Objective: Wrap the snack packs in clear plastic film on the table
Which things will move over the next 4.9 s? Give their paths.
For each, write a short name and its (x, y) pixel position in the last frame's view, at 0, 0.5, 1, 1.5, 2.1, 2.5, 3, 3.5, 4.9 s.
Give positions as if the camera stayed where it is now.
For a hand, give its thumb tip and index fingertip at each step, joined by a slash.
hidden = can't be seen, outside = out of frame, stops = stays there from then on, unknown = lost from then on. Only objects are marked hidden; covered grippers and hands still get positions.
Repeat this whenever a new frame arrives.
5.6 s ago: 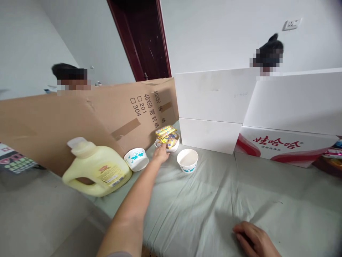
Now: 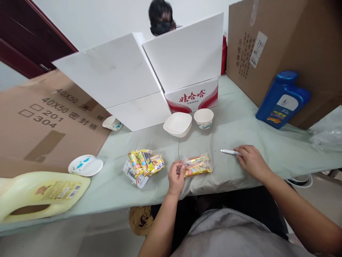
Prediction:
bundle of yellow snack bars: (197, 166) (198, 167) (199, 166) (200, 160) (190, 148) (172, 124) (179, 123) stops
clear plastic film sheet: (193, 165) (185, 175) (192, 178) (203, 176) (198, 167) (194, 165) (197, 158) (197, 167) (200, 171)
left hand: (182, 166)/(183, 166) (168, 181)/(164, 178) (209, 197)/(210, 199) (197, 169)/(198, 159) (186, 156)/(186, 146) (175, 133)/(169, 120) (210, 172)/(206, 171) (184, 194)/(191, 192) (178, 165)/(178, 162)
right hand: (236, 155)/(231, 151) (216, 163)/(212, 161) (224, 160)/(219, 158) (213, 168)/(214, 161) (216, 165)/(215, 162) (215, 165)/(215, 162) (216, 164)/(215, 161) (224, 182)/(222, 180) (215, 156)/(217, 153)

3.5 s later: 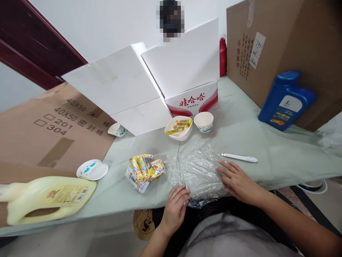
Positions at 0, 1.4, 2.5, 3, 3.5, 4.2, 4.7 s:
clear plastic film sheet: (198, 172) (200, 176) (198, 176) (200, 168) (197, 169) (200, 165) (195, 159)
left hand: (184, 200)/(191, 198) (178, 170)/(178, 167) (182, 198)/(183, 187) (176, 171)/(178, 171) (203, 182)/(196, 166) (199, 175)/(200, 167) (193, 170)/(194, 162)
right hand: (225, 188)/(223, 186) (216, 160)/(218, 157) (223, 191)/(216, 182) (221, 159)/(221, 159) (210, 186)/(206, 166) (206, 171)/(202, 173) (192, 150)/(192, 148)

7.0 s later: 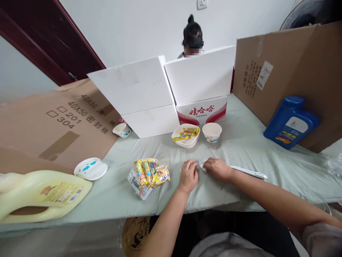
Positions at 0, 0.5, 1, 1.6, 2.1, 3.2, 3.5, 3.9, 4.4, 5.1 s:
bundle of yellow and dark snack bars: (146, 171) (146, 171) (145, 169) (188, 161) (211, 169) (207, 169) (213, 171) (212, 174) (216, 178) (211, 174)
clear plastic film sheet: hidden hidden hidden (190, 161) (210, 169) (207, 170) (217, 172) (210, 178) (212, 190) (218, 189)
left hand: (194, 170)/(199, 166) (198, 170)/(200, 169) (161, 182)/(157, 168) (174, 159)/(182, 159) (202, 173)/(200, 164) (201, 169)/(203, 167) (198, 188)/(202, 189) (201, 200)/(204, 202) (204, 194)/(201, 199) (215, 188)/(217, 178)
right hand: (207, 165)/(203, 166) (201, 130)/(204, 131) (183, 167)/(183, 169) (202, 166)/(202, 153) (240, 169)/(240, 166) (214, 177)/(211, 169) (238, 166)/(237, 165) (217, 194)/(208, 192) (232, 193)/(231, 187) (227, 186)/(229, 159)

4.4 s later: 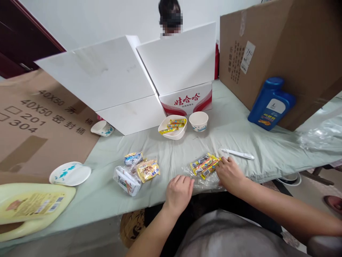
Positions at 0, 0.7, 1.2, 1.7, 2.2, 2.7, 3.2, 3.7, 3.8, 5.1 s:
bundle of yellow and dark snack bars: (205, 165) (199, 162) (201, 157) (206, 157) (184, 124) (175, 125) stops
clear plastic film sheet: (201, 176) (207, 175) (203, 176) (205, 173) (199, 166) (204, 168) (201, 166) (200, 164) (196, 162) (194, 158)
left hand: (193, 181)/(191, 186) (204, 174)/(206, 165) (192, 158)/(191, 149) (201, 154)/(199, 144) (182, 131)/(185, 124) (193, 153)/(190, 150) (189, 202)/(192, 192) (174, 174)/(174, 173) (171, 166)/(172, 165) (165, 145)/(163, 143)
right hand: (220, 177)/(219, 172) (216, 171)/(217, 146) (216, 169)/(219, 149) (216, 169)/(218, 149) (216, 168)/(218, 148) (216, 169)/(219, 149) (228, 185)/(220, 166) (227, 164)/(224, 165) (220, 154)/(217, 154) (214, 151)/(211, 148)

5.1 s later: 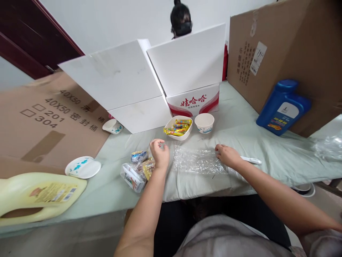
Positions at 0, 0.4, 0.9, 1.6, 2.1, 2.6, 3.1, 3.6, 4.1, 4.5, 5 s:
clear plastic film sheet: (198, 160) (205, 159) (199, 158) (202, 165) (203, 164) (201, 163) (216, 178) (209, 165) (210, 165) (207, 166) (204, 161)
left hand: (170, 145)/(168, 144) (190, 165)/(191, 162) (181, 148)/(183, 148) (177, 177)/(182, 177) (180, 159)/(180, 155) (188, 162)/(187, 155) (208, 187)/(217, 183) (202, 186)/(213, 178) (203, 168)/(209, 167) (202, 166)/(206, 167) (197, 166)/(204, 166)
right hand: (219, 155)/(216, 151) (227, 144)/(224, 141) (208, 170)/(204, 161) (228, 176)/(224, 176) (225, 161)/(226, 162) (219, 187)/(214, 170) (231, 195)/(223, 197) (207, 156)/(207, 152) (209, 150)/(210, 149) (213, 181)/(208, 178) (205, 154)/(207, 155)

